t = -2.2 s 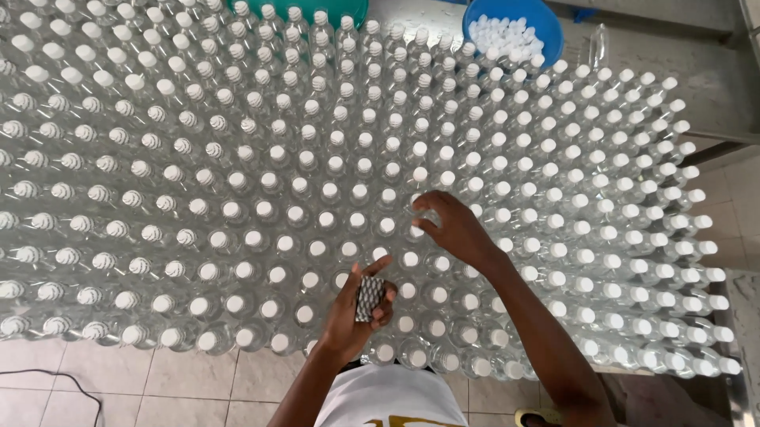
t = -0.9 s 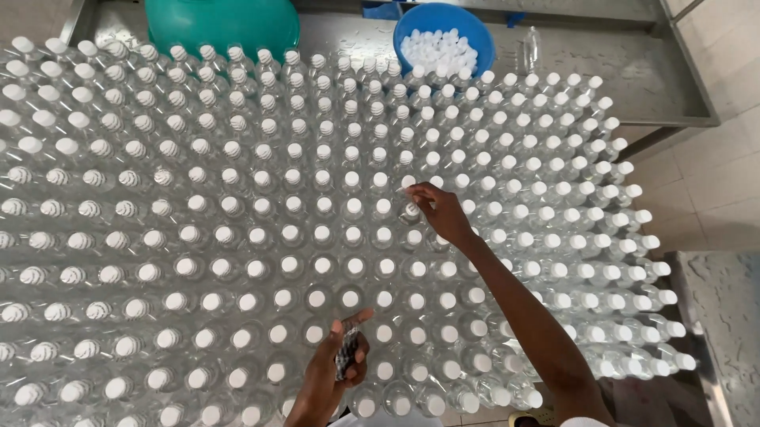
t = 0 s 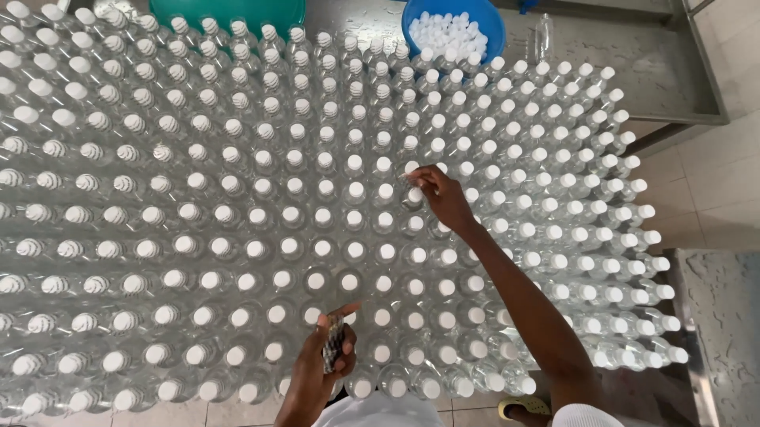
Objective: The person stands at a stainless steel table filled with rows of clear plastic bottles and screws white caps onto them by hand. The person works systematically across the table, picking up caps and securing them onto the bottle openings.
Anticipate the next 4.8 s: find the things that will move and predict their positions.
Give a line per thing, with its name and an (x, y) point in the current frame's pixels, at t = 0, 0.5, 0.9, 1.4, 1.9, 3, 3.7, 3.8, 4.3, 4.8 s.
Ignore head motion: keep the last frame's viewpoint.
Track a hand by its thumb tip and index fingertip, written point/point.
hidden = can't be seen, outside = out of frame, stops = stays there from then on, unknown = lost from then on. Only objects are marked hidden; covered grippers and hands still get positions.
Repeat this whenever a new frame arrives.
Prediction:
stack of printed plastic cap seals: (332, 344) (294, 381) (302, 367) (346, 331) (328, 344) (309, 350) (335, 339) (336, 343) (305, 348) (280, 357)
clear plastic cap seal: (410, 177) (408, 204) (409, 201) (377, 194) (377, 194) (377, 194) hidden hidden hidden hidden
clear plastic cap seal: hidden hidden hidden (353, 304) (375, 222) (380, 168) hidden hidden hidden hidden
clear plastic cap seal: hidden hidden hidden hidden hidden hidden (337, 316) (339, 318) (340, 197) (347, 191)
left hand: (322, 316)/(357, 308) (283, 349)/(327, 337) (292, 336)/(335, 329) (338, 302)/(366, 282) (319, 316)/(348, 295) (299, 318)/(330, 303) (324, 301)/(358, 288) (323, 303)/(363, 289) (290, 315)/(322, 293) (266, 328)/(300, 310)
right hand: (420, 182)/(412, 177) (409, 202)/(409, 193) (408, 206)/(406, 183) (360, 319)/(349, 291) (376, 232)/(372, 218) (385, 200)/(377, 176) (334, 325)/(325, 300) (338, 322)/(330, 302) (347, 191)/(342, 183) (347, 195)/(351, 188)

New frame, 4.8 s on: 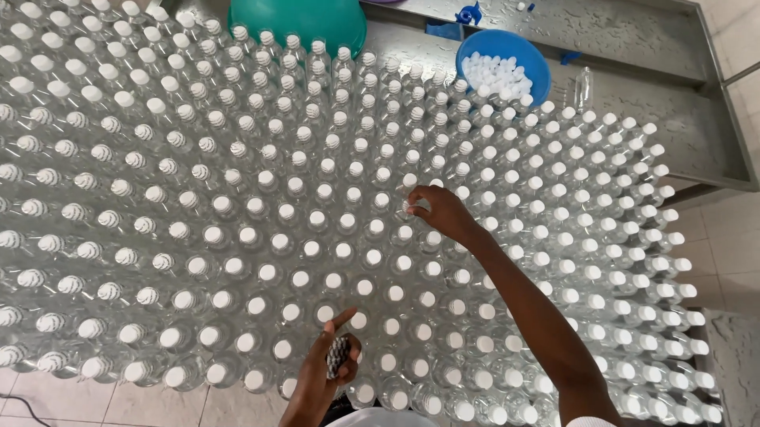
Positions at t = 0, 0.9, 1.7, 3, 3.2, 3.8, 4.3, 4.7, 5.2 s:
stack of printed plastic cap seals: (337, 355) (389, 354) (379, 344) (404, 353) (405, 355) (350, 351) (354, 349) (360, 347) (390, 345)
clear plastic cap seal: hidden (396, 331) (476, 173) hidden hidden hidden hidden hidden hidden
clear plastic cap seal: hidden hidden hidden (412, 332) (413, 331) (440, 171) (443, 184) (442, 168) hidden
left hand: (329, 324)/(356, 312) (396, 319)/(416, 317) (380, 317)/(397, 302) (413, 325)/(427, 310) (412, 325)/(428, 306) (341, 322)/(363, 309) (345, 319)/(366, 308) (351, 316)/(370, 302) (390, 315)/(411, 305)
right hand: (407, 211)/(410, 204) (395, 340)/(386, 318) (480, 177)/(474, 170) (409, 333)/(406, 318) (411, 328)/(411, 316) (443, 171)/(435, 162) (442, 190)/(439, 179) (448, 194)/(434, 177) (387, 324)/(382, 311)

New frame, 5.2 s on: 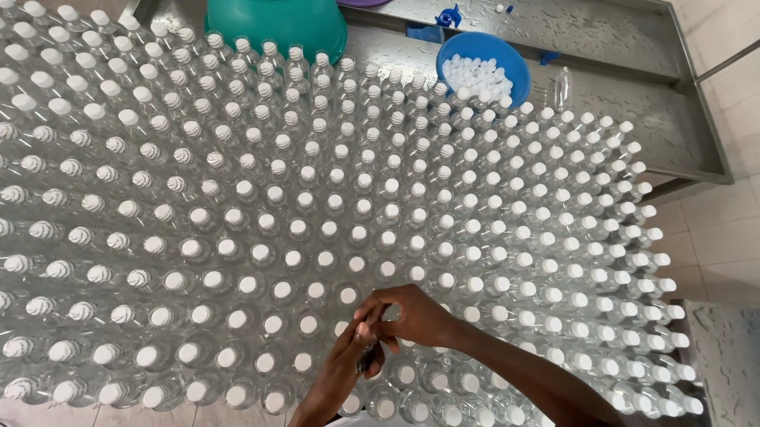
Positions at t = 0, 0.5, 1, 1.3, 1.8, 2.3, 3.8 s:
stack of printed plastic cap seals: (367, 353) (340, 346) (310, 362) (298, 365) (282, 378) (268, 396) outside
clear plastic cap seal: (369, 333) (347, 318) (390, 178) (395, 186) (392, 184) (393, 184) hidden
left hand: (366, 322)/(389, 311) (335, 316)/(359, 329) (300, 336)/(322, 315) (288, 343)/(312, 325) (270, 355)/(297, 335) (259, 371)/(287, 350) outside
right hand: (363, 332)/(358, 319) (346, 305)/(337, 295) (391, 172)/(383, 165) (390, 189)/(391, 181) (393, 193)/(383, 183) (408, 192)/(385, 175) outside

